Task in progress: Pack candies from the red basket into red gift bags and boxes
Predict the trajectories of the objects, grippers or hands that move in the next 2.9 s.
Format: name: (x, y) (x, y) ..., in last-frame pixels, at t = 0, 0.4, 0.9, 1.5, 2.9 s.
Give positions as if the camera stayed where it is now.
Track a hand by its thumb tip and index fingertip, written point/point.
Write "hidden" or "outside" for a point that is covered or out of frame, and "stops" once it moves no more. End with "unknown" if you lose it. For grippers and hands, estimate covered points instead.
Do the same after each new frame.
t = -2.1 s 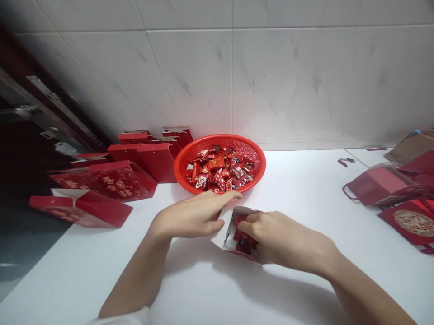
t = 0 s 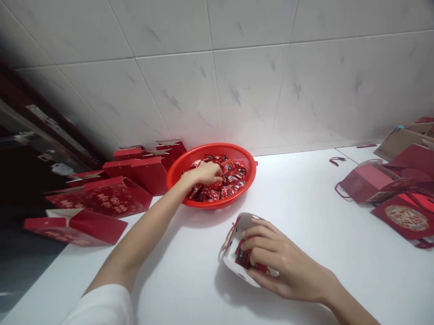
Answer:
small red gift box with handles: (245, 250) (251, 251) (245, 259) (238, 258) (230, 239)
small red wrapped candy: hidden (234, 205) (247, 247) (248, 249) hidden
left hand: (220, 180)/(217, 183) (244, 199)/(242, 205) (231, 243)/(233, 243) (235, 242)/(249, 228) (235, 232)/(239, 218)
right hand: (249, 269)/(248, 272) (251, 269)/(256, 273) (252, 271)/(264, 280) (249, 270)/(240, 230) (249, 238)/(243, 226)

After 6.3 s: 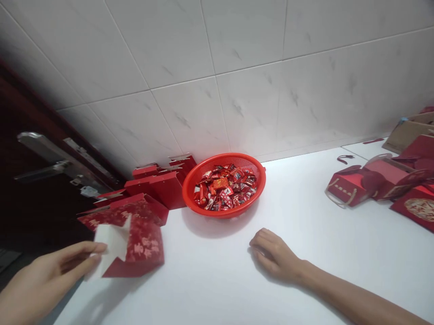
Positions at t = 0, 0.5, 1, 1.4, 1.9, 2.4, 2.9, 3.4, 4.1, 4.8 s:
red floral gift bag: hidden (242, 255) (245, 249) (247, 246) (247, 245) stops
right hand: (254, 250)/(252, 253) (260, 286)/(243, 227) unknown

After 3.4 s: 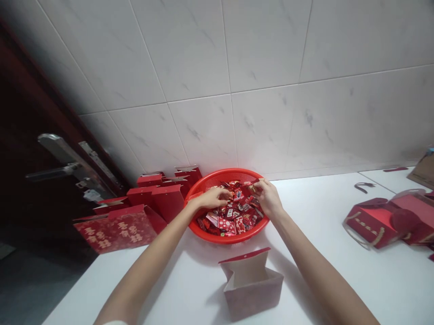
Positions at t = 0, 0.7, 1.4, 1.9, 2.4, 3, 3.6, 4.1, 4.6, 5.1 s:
left hand: (229, 204)/(234, 199) (215, 191)/(218, 189) (228, 181)/(232, 170) (221, 221)/(219, 191) unknown

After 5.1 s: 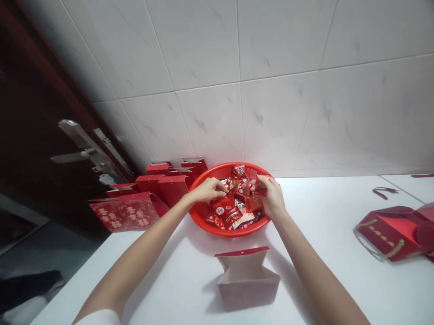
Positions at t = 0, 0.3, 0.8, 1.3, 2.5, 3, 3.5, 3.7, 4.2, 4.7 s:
dark red candy packet: (262, 185) (260, 185) (260, 185) (259, 185) (268, 172) (269, 173) (264, 178) stops
pale pink and orange snack packet: (245, 219) (245, 219) (243, 212) (232, 187) (244, 178) (244, 180) (237, 187) stops
bright red snack packet: (221, 204) (222, 195) (215, 195) stops
left hand: (226, 196)/(228, 196) (220, 183)/(223, 181) (243, 218)/(245, 210) (235, 182)/(232, 177) (232, 183)/(229, 167) (234, 187)/(229, 167) (237, 192)/(233, 173) (242, 194)/(234, 177) (235, 188)/(234, 178) (223, 180)/(234, 186)
right hand: (257, 176)/(258, 180) (255, 178)/(256, 180) (256, 178)/(257, 180) (253, 180)/(254, 182) (258, 171)/(257, 169) (257, 170)/(258, 172) (248, 177)/(252, 177) (245, 180)/(249, 176) (243, 188)/(250, 175) (244, 185)/(250, 175)

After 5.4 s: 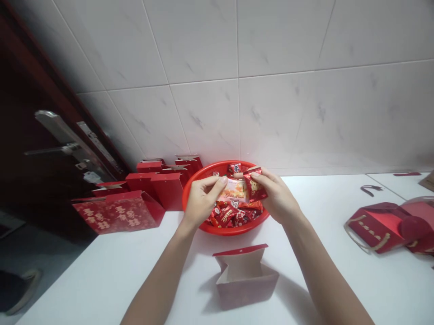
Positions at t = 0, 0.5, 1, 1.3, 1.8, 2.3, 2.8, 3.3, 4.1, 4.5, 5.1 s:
pale pink and orange snack packet: (233, 190) (239, 188) (237, 204) (238, 202) (241, 198) (241, 199) (241, 199) (240, 199) (240, 200) stops
red and gold wrapped candy: hidden hidden hidden hidden hidden hidden hidden hidden hidden (226, 190) (235, 190)
left hand: (230, 178)/(231, 191) (228, 182)/(231, 182) (228, 224)/(220, 219) (220, 213)/(218, 210) (219, 204)/(223, 200) (221, 206)/(227, 204) (220, 190)/(225, 192) (218, 194)/(222, 191) (218, 214)/(218, 214) (222, 186)/(217, 196) (223, 191)/(231, 183)
right hand: (249, 173)/(245, 175) (245, 178)/(245, 184) (239, 193)/(245, 197) (240, 193)/(241, 197) (244, 190)/(242, 193) (244, 191)/(242, 193) (243, 191)/(241, 194) (244, 191)/(241, 194) (246, 186)/(243, 187) (240, 180)/(242, 181) (237, 186)/(237, 183)

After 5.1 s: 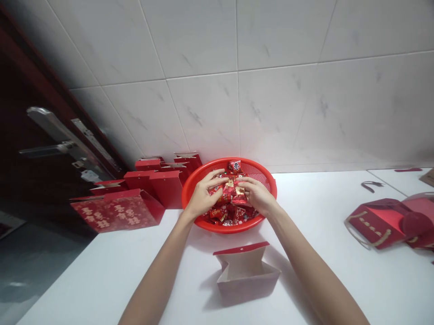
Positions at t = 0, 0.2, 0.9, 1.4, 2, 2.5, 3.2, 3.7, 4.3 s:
red and gold wrapped candy: (235, 187) (243, 186) (242, 183) (244, 182) (242, 183) hidden hidden hidden hidden
red and white wrapped candy: hidden hidden hidden hidden (221, 184) (235, 183) (242, 186) stops
left hand: (223, 188)/(231, 181) (213, 186)/(221, 177) (211, 200)/(216, 204) (207, 209)/(209, 205) (220, 183)/(221, 184) (230, 193)/(235, 192) (221, 213)/(227, 206) (221, 209)/(227, 198) (221, 202)/(229, 194)

